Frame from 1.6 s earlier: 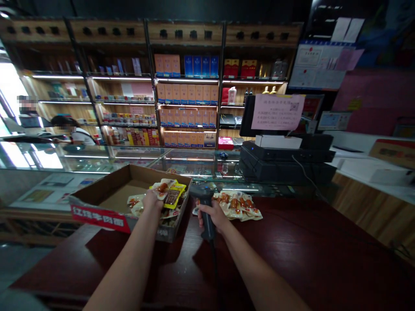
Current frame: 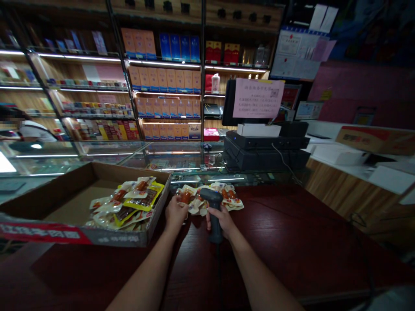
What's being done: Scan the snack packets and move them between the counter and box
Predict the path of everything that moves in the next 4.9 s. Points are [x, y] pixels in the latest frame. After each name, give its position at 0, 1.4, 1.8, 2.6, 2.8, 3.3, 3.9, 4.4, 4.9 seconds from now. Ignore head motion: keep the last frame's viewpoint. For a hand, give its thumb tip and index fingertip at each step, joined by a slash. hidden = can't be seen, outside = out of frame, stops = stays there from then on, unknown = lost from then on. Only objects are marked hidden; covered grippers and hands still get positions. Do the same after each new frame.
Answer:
dark handheld barcode scanner: [213, 210] [206, 220] [205, 218] [186, 213] [186, 212] [209, 210] [207, 218] stops
white snack packet with orange meat: [185, 196] [186, 196] [186, 194] [142, 185] [131, 183] stops
white snack packet with orange meat: hidden hidden hidden [172, 209] [172, 209] [179, 198] [184, 194] stops
left hand: [186, 204]/[182, 199] [173, 194]/[185, 190] [174, 193]/[185, 189] unknown
right hand: [208, 207]/[207, 209] [199, 221]/[199, 220] [199, 218]/[197, 216] [179, 213]/[177, 210] [180, 212]/[178, 209] [204, 208]/[202, 208] [202, 218]/[199, 216] stops

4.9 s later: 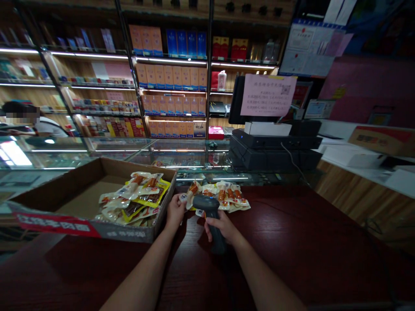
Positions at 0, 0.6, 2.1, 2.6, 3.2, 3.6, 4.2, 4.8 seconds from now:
dark handheld barcode scanner: [212, 219] [198, 205] [222, 208] [217, 214] [213, 219] [214, 218] [209, 205] [170, 202]
white snack packet with orange meat: [193, 192] [169, 171] [143, 179] stops
white snack packet with orange meat: hidden hidden [204, 198] [197, 195] [200, 193] [199, 194] [191, 181] [124, 189]
left hand: [187, 200]/[185, 196] [162, 183]/[160, 180] [208, 206]/[199, 206] [196, 200]/[190, 196] [190, 196]/[185, 188] [190, 199]/[186, 188] [177, 186]/[173, 179] [119, 188]/[109, 179]
right hand: [206, 219]/[204, 217] [191, 205]/[190, 203] [217, 205]/[217, 207] [211, 212]/[210, 211] [206, 218]/[206, 216] [206, 217]/[207, 217] [203, 203]/[201, 204] [161, 203]/[161, 200]

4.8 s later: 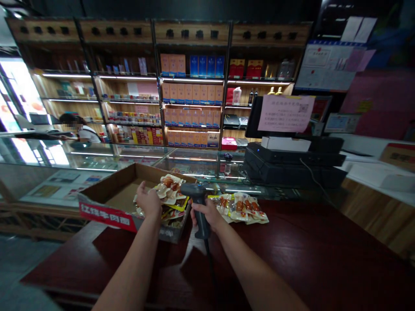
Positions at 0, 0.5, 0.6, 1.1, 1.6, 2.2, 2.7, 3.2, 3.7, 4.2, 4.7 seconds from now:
dark handheld barcode scanner: [198, 206] [226, 209] [236, 212] [245, 217] [239, 223] [236, 225] [237, 225] [234, 211] [213, 210] [229, 211] [246, 218]
white snack packet with orange meat: hidden [224, 207] [224, 207] [225, 207] [222, 202] [219, 201] [217, 201] [210, 190] [180, 191] stops
left hand: [154, 190]/[146, 182] [200, 194]/[202, 188] [212, 200]/[213, 196] [222, 218]/[216, 208] [213, 205]/[210, 205] [210, 205]/[208, 201] [209, 204]/[206, 201] [199, 191]/[200, 190] [169, 193]/[174, 188] [198, 195]/[200, 190] [219, 206]/[209, 199]
right hand: [192, 205]/[191, 203] [220, 207]/[219, 207] [230, 209]/[229, 209] [240, 213]/[237, 213] [235, 219]/[232, 219] [231, 224]/[230, 225] [231, 223]/[230, 223] [229, 208]/[226, 208] [208, 207]/[206, 206] [224, 208]/[222, 208] [241, 214]/[238, 214]

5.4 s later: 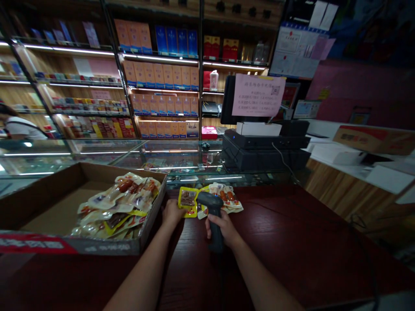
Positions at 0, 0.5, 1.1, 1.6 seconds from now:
dark handheld barcode scanner: [214, 217] [217, 214] [217, 214] [205, 207]
yellow snack packet: [189, 201] [189, 197] [189, 197] [173, 181]
left hand: [185, 208]/[181, 205] [185, 201]/[180, 201] [185, 202]/[180, 202] [168, 187]/[165, 185]
right hand: [208, 214]/[207, 213] [211, 211]/[210, 210] [211, 210]/[210, 210] [198, 203]/[197, 202]

